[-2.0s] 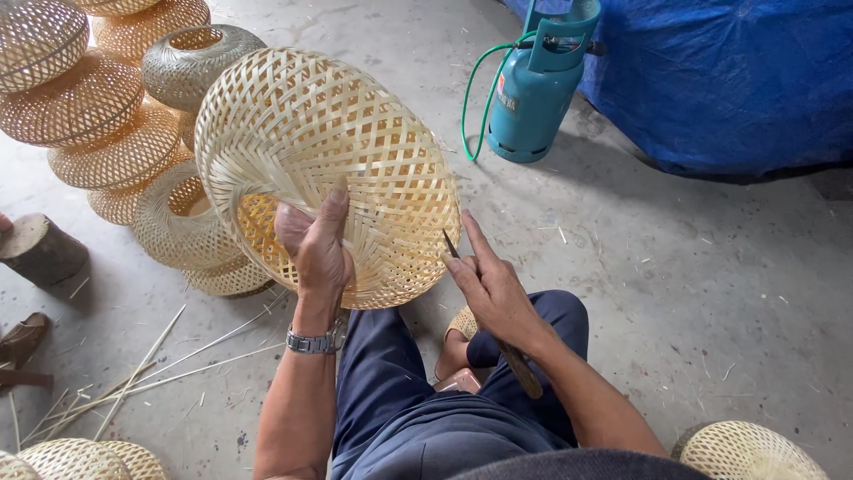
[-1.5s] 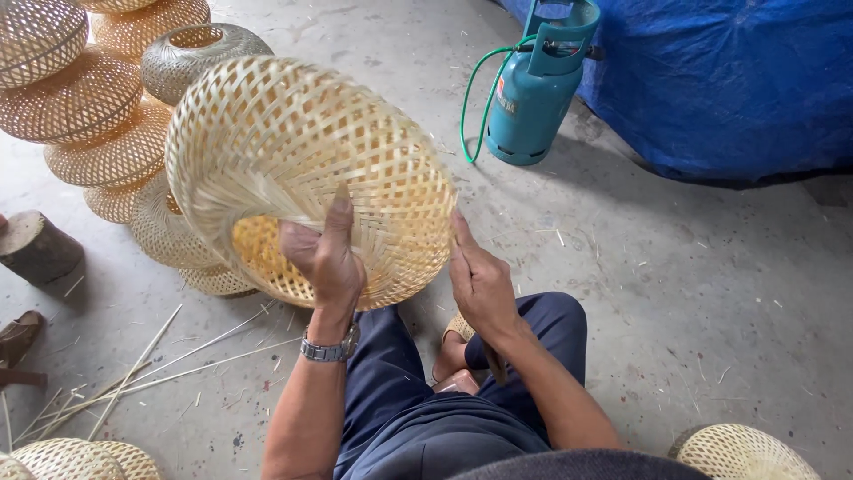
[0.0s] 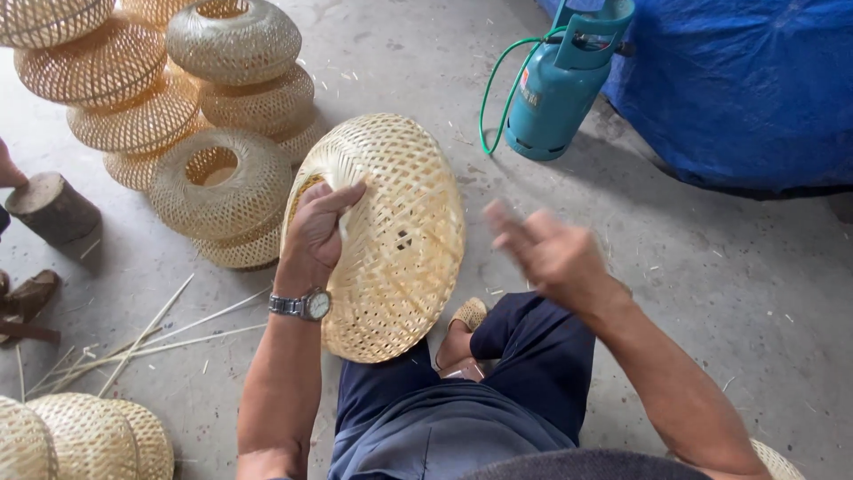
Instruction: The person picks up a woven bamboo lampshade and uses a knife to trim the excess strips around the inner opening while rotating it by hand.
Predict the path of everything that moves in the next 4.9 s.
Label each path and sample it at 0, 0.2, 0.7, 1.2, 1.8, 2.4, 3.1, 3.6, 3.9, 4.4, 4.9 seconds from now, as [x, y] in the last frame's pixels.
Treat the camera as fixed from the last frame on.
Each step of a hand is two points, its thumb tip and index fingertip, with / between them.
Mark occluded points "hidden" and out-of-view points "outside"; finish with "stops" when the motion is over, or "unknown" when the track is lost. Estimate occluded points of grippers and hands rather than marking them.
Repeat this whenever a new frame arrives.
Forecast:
pale woven bamboo lampshade: [376, 236] [383, 230] [386, 232] [388, 236] [401, 240] [405, 243] [416, 247] [420, 254] [421, 256] [424, 250] [405, 226]
knife with long wooden handle: [553, 267] [557, 295] [509, 294] [504, 292] [537, 282] [539, 278] [545, 273] [543, 232] [557, 264] [555, 260] [565, 285]
left hand: [355, 183]/[361, 177] [357, 188]/[368, 179] [374, 214]/[381, 203] [357, 224]/[386, 198] [437, 262]/[433, 231] [440, 268]/[437, 237] [457, 277]/[456, 243] [458, 278]/[461, 251] [424, 257]/[446, 263] [375, 239]/[411, 236] [398, 208]/[409, 186]
right hand: [502, 247]/[478, 222] [537, 223]/[547, 183] [465, 272]/[471, 219] [455, 278]/[461, 221] [460, 272]/[453, 210] [457, 269]/[435, 230] [456, 274]/[438, 222] [483, 203]/[478, 158] [502, 225]/[522, 179] [486, 234]/[515, 183] [524, 231]/[527, 200]

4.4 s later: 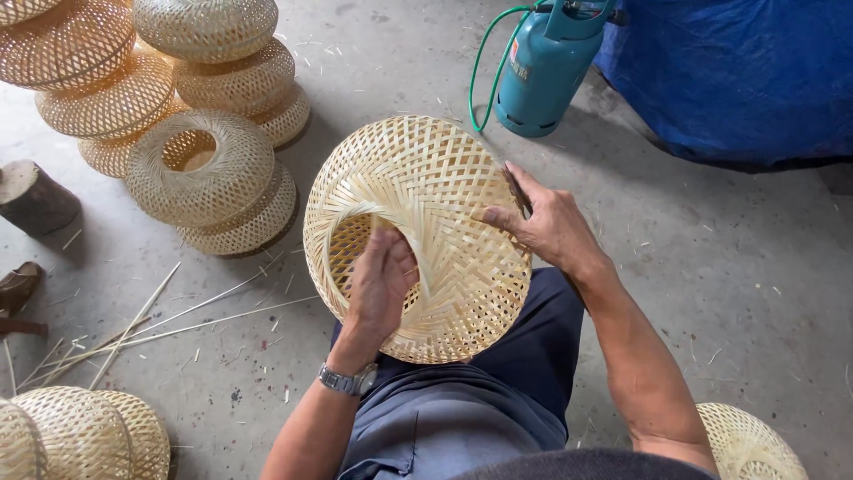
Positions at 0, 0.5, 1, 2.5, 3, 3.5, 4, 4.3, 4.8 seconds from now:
pale woven bamboo lampshade: [417, 239] [396, 215] [376, 211] [369, 205] [382, 212] [378, 209] [365, 204] [360, 214] [369, 215]
knife with long wooden handle: [552, 245] [563, 271] [541, 297] [543, 300] [498, 294] [498, 305] [502, 281] [515, 283] [551, 249]
left hand: [365, 229]/[403, 225] [387, 197]/[398, 172] [351, 173]/[362, 159] [329, 171]/[343, 158] [349, 196]/[355, 175] [356, 206]/[357, 179] [378, 234]/[372, 198] [392, 250]/[383, 212] [407, 260]/[406, 222]
right hand: [480, 220]/[510, 166] [519, 217]/[522, 184] [504, 241]/[502, 220] [491, 264]/[498, 212] [436, 272]/[442, 237] [449, 286]/[451, 255] [465, 241]/[473, 211] [479, 231]/[490, 201] [471, 255]/[453, 209]

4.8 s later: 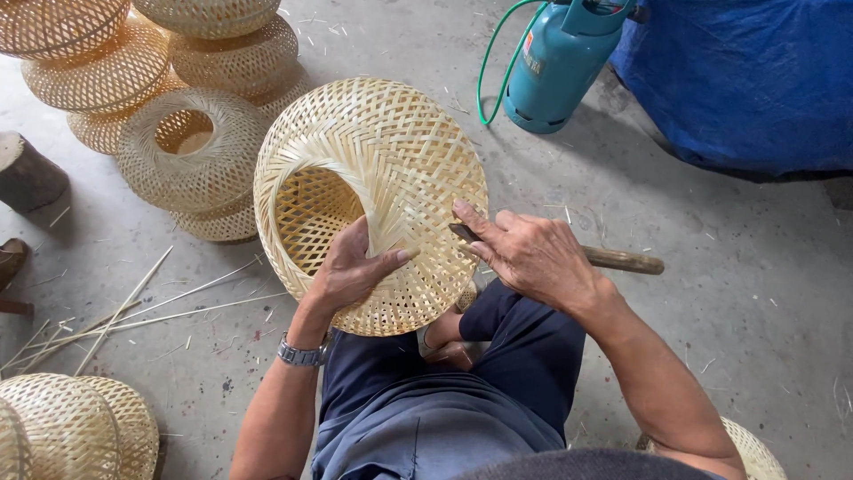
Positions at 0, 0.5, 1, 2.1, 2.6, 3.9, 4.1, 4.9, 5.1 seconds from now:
pale woven bamboo lampshade: [369, 205] [373, 211] [390, 233] [352, 202] [362, 214] [355, 215] [363, 209] [358, 206] [342, 202]
knife with long wooden handle: [556, 248] [551, 248] [544, 268] [520, 277] [517, 276] [538, 273] [515, 278] [519, 287] [495, 287]
left hand: [407, 254]/[407, 214] [408, 262]/[409, 223] [405, 275]/[410, 239] [420, 259]/[411, 227] [424, 261]/[416, 227] [417, 257]/[406, 230] [413, 263]/[402, 235] [370, 206]/[371, 188] [383, 212]/[382, 196]
right hand: [473, 251]/[457, 203] [470, 256]/[440, 226] [479, 279]/[446, 255] [462, 261]/[468, 199] [454, 258]/[442, 220] [518, 213]/[524, 183] [500, 229]/[498, 207] [486, 253]/[495, 206] [451, 260]/[468, 203]

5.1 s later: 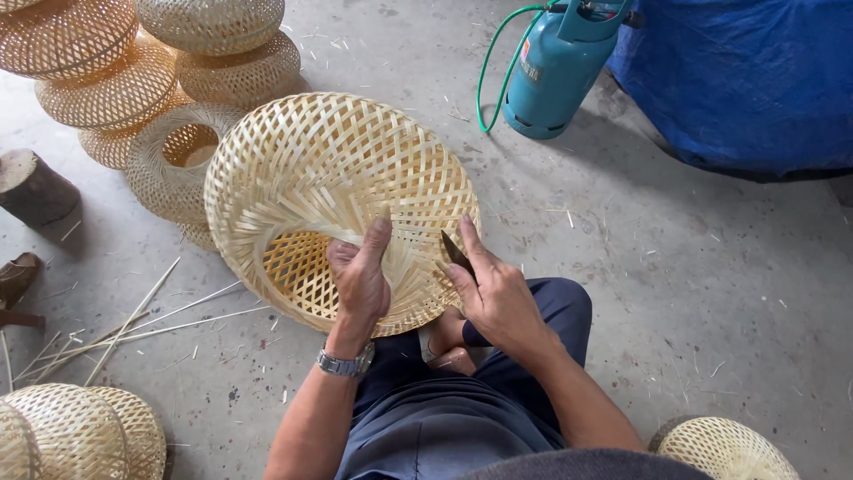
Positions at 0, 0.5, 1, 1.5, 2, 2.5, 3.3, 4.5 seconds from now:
pale woven bamboo lampshade: [343, 213] [336, 215] [339, 226] [333, 223] [342, 230] [336, 232] [342, 228] [347, 230]
knife with long wooden handle: [493, 296] [483, 294] [498, 291] [485, 297] [490, 297] [538, 292] [492, 299] [480, 309]
left hand: [383, 223]/[382, 207] [394, 232]/[386, 209] [388, 233]/[382, 213] [396, 238]/[391, 217] [394, 241]/[394, 224] [357, 237]/[365, 238] [360, 238]/[361, 235] [372, 240]/[387, 243]
right hand: [450, 269]/[466, 213] [438, 266]/[450, 206] [460, 252]/[460, 210] [441, 262]/[446, 213] [458, 252]/[458, 222] [515, 240]/[538, 210] [454, 258]/[450, 230] [418, 288]/[410, 245]

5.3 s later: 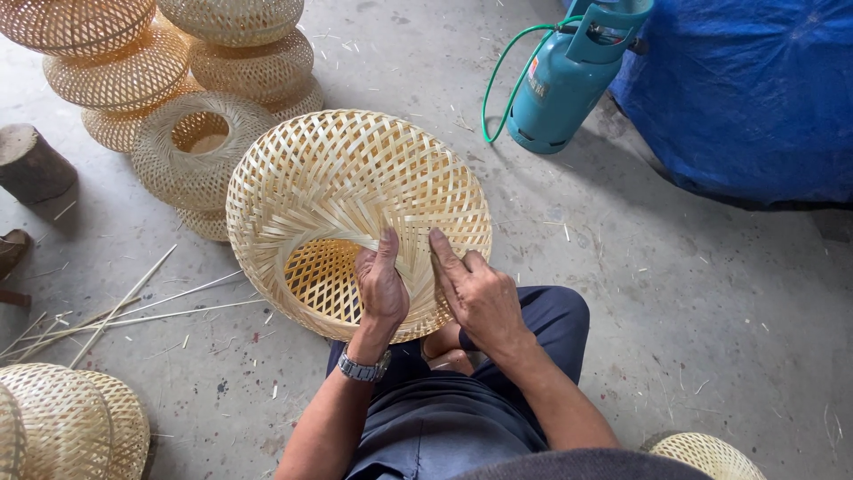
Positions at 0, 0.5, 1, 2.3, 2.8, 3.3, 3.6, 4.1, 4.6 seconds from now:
pale woven bamboo lampshade: [359, 225] [355, 227] [359, 225] [439, 165] [427, 163] [416, 182] [401, 181] [389, 199] [393, 197]
knife with long wooden handle: [485, 304] [482, 304] [487, 301] [566, 264] [576, 259] [592, 277] [548, 276] [504, 277] [511, 278]
left hand: [385, 232]/[401, 222] [383, 233]/[401, 228] [385, 231]/[402, 229] [468, 179]/[469, 159] [477, 194]/[476, 180] [433, 187]/[434, 172] [405, 194]/[409, 171] [385, 204]/[397, 197] [392, 184]/[394, 162]
right hand: [439, 275]/[435, 230] [430, 274]/[440, 219] [435, 278]/[428, 237] [529, 226]/[561, 173] [520, 221]/[527, 169] [577, 208]/[589, 185] [524, 221]/[526, 201] [469, 228]/[469, 208] [468, 244]/[482, 218]

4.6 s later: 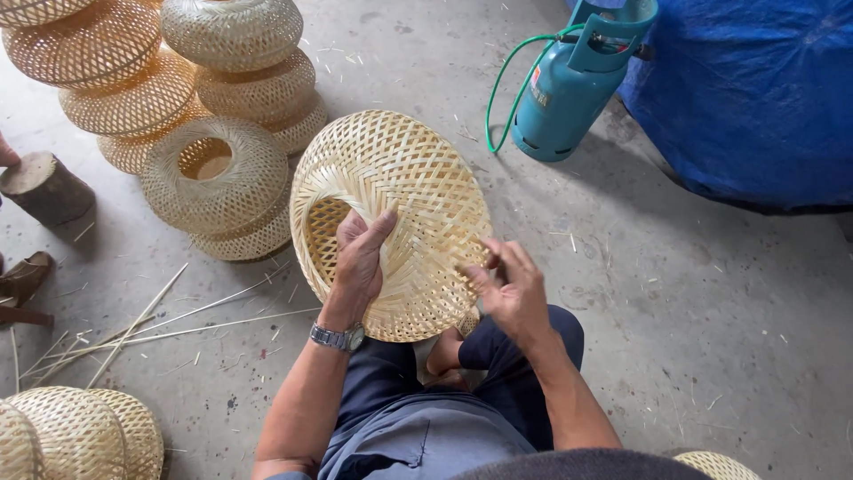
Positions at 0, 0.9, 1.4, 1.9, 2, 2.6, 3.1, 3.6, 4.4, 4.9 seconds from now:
left hand: [389, 213]/[391, 190] [393, 231]/[387, 197] [390, 239]/[387, 206] [396, 254]/[392, 215] [397, 257]/[393, 219] [389, 224]/[391, 209] [404, 230]/[400, 212] [394, 231]/[391, 214] [406, 242]/[403, 224] [397, 252]/[393, 233]
right hand: [466, 270]/[479, 243] [473, 262]/[486, 235] [451, 274]/[463, 245] [455, 262]/[466, 233] [452, 264]/[463, 236] [458, 291]/[468, 266] [460, 270]/[478, 244] [493, 256]/[499, 219] [451, 262]/[440, 227] [503, 243]/[503, 219]

